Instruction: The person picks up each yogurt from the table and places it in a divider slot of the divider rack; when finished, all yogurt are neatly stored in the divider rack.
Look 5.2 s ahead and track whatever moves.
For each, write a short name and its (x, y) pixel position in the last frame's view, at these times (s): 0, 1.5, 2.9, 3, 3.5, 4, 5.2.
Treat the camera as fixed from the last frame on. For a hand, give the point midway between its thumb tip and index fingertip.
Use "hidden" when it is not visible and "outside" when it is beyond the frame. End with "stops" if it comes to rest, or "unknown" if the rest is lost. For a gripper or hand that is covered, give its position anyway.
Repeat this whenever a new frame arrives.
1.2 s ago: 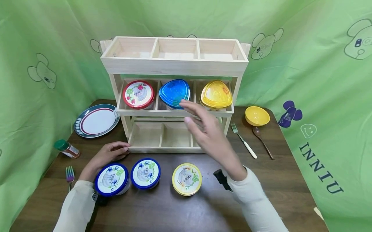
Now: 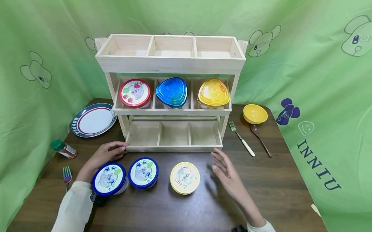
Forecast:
yellow-lidded round yogurt cup: (185, 178) (196, 181) (237, 147) (237, 144) (228, 135) (214, 134) (201, 131)
right hand: (216, 159) (205, 179) (249, 147) (249, 145) (240, 137) (225, 135) (218, 136)

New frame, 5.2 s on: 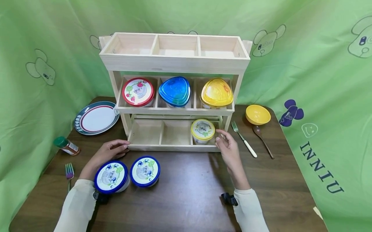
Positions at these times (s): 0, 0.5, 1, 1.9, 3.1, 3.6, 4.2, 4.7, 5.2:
blue-lidded round yogurt cup: (145, 171) (145, 171) (145, 171) (145, 171) (145, 174) (163, 178) (191, 162) (194, 149) (186, 139)
right hand: (220, 136) (234, 139) (225, 154) (174, 173) (154, 178) (174, 178) (201, 164) (206, 152) (196, 142)

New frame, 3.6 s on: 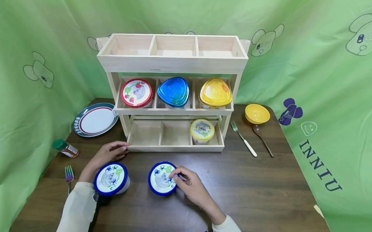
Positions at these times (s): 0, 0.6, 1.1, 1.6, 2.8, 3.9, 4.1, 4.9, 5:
blue-lidded round yogurt cup: (163, 179) (191, 163) (194, 150) (186, 140) (173, 130) stops
right hand: (174, 179) (201, 164) (205, 152) (196, 142) (181, 138) (177, 145) (164, 148) (123, 173) (121, 175)

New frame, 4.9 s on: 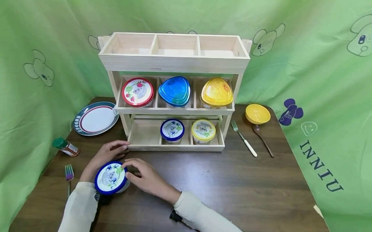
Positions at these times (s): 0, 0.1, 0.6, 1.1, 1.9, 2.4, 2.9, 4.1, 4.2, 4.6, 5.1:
blue-lidded round yogurt cup: (112, 178) (112, 178) (111, 178) (117, 179) (158, 157) (172, 146) (168, 139) (143, 131) (144, 131) (144, 131) (147, 130)
right hand: (123, 172) (121, 174) (118, 177) (126, 176) (168, 156) (182, 147) (180, 139) (152, 132) (152, 132) (150, 135) (150, 137)

